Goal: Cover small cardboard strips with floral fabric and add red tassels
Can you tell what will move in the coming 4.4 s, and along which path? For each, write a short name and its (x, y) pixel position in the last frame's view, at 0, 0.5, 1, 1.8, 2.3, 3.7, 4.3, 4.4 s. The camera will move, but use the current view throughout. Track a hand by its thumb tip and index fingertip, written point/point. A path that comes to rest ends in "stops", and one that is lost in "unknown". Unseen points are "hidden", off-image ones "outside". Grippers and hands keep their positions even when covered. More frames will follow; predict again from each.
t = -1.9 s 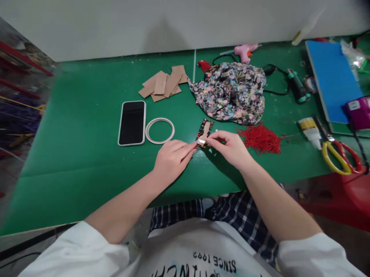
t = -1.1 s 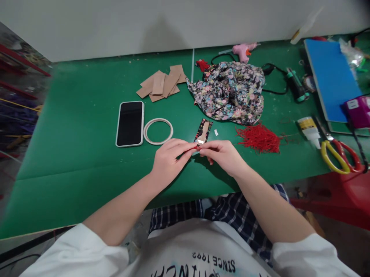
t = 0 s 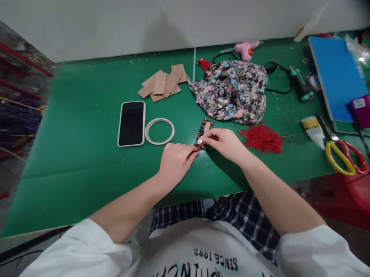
left hand: (199, 153)/(197, 151) (201, 154)/(196, 154) (201, 155)/(197, 155) (201, 155)/(196, 156) (198, 157)/(194, 160) stops

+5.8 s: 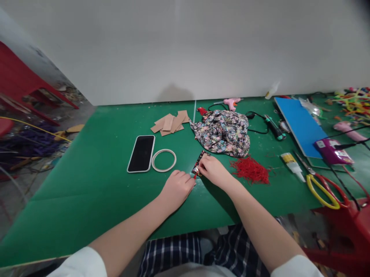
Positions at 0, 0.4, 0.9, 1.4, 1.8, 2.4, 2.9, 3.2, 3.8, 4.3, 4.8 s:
left hand: (195, 182)/(191, 186) (195, 182)/(191, 185) (196, 183)/(191, 186) (196, 183)/(191, 185) (193, 182)/(191, 185) (193, 188)/(191, 186) (198, 187)/(198, 180) (198, 187)/(198, 179) (197, 186)/(198, 180) (195, 186)/(196, 181) (194, 190)/(196, 185)

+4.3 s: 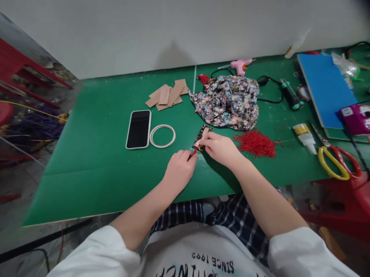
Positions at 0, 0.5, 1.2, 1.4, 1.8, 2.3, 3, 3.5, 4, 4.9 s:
left hand: (195, 160)/(196, 156) (194, 164)/(196, 160) (193, 164)/(194, 153) (194, 160)/(194, 151) (195, 165)/(192, 165) (200, 155)/(199, 143) (203, 155)/(204, 144) (203, 155)/(204, 142) (201, 80)/(200, 74) unknown

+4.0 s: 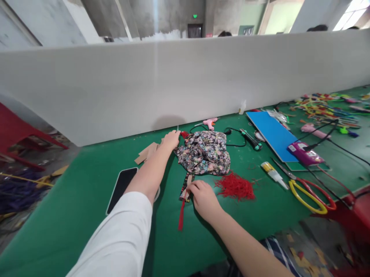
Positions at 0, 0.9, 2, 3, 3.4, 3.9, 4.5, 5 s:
floral fabric-covered cardboard strip: (187, 188) (188, 187) (186, 195) (185, 162) (183, 159) (183, 163) (193, 204) (192, 204)
red tassel: (182, 216) (182, 216) (180, 226) (185, 207) (177, 203) (166, 193) (178, 215) (181, 210)
finished floral strip with red tassel: (186, 135) hidden (179, 142) stops
right hand: (194, 193)/(187, 191) (191, 195)/(186, 192) (194, 187)/(195, 177) (183, 152)/(183, 151) (182, 152)/(184, 146) (189, 157)/(192, 156) (195, 199)/(194, 185) (188, 217)/(189, 202)

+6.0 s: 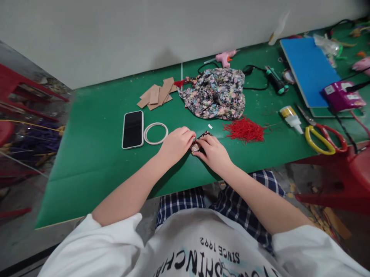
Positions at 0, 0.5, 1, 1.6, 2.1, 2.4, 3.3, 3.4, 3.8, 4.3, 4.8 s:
red tassel: (194, 142) (191, 139) (180, 148) (184, 145) (181, 148) (185, 151) stops
left hand: (194, 137)/(194, 137) (191, 139)/(192, 137) (182, 149)/(184, 146) (187, 147)/(190, 144) (184, 149)/(186, 147) (185, 154)/(185, 150) (184, 157)/(185, 155) stops
right hand: (194, 153)/(195, 142) (196, 145)/(194, 136) (193, 147)/(191, 148) (192, 147)/(186, 147) (195, 145)/(192, 148) (195, 144)/(195, 147) (193, 146)/(197, 150) stops

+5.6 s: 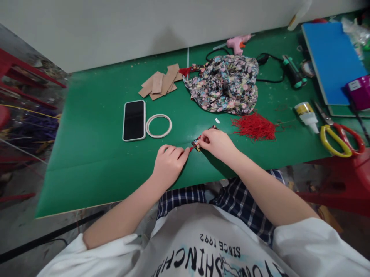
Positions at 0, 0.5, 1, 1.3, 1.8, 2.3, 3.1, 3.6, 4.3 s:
floral fabric-covered cardboard strip: (203, 139) (204, 139) (204, 139) (203, 139) (203, 139) (202, 141) (204, 139) (202, 141) (203, 126)
red tassel: (190, 149) (193, 148) (193, 147) (193, 147) (194, 147) (193, 147) (189, 150) (191, 151) (203, 140)
left hand: (185, 155)/(190, 150) (194, 152)/(191, 145) (193, 150)/(189, 150) (193, 150)/(190, 150) (192, 150)/(189, 150) (193, 149)/(189, 150) (192, 151)/(189, 148) (192, 153)/(191, 149) (196, 126)/(200, 121)
right hand: (200, 141)/(204, 144) (200, 141)/(203, 144) (199, 141)/(204, 144) (199, 140)/(204, 144) (199, 141)/(204, 143) (205, 137)/(201, 138) (206, 142)/(198, 142) (203, 147)/(197, 136) (203, 124)/(202, 128)

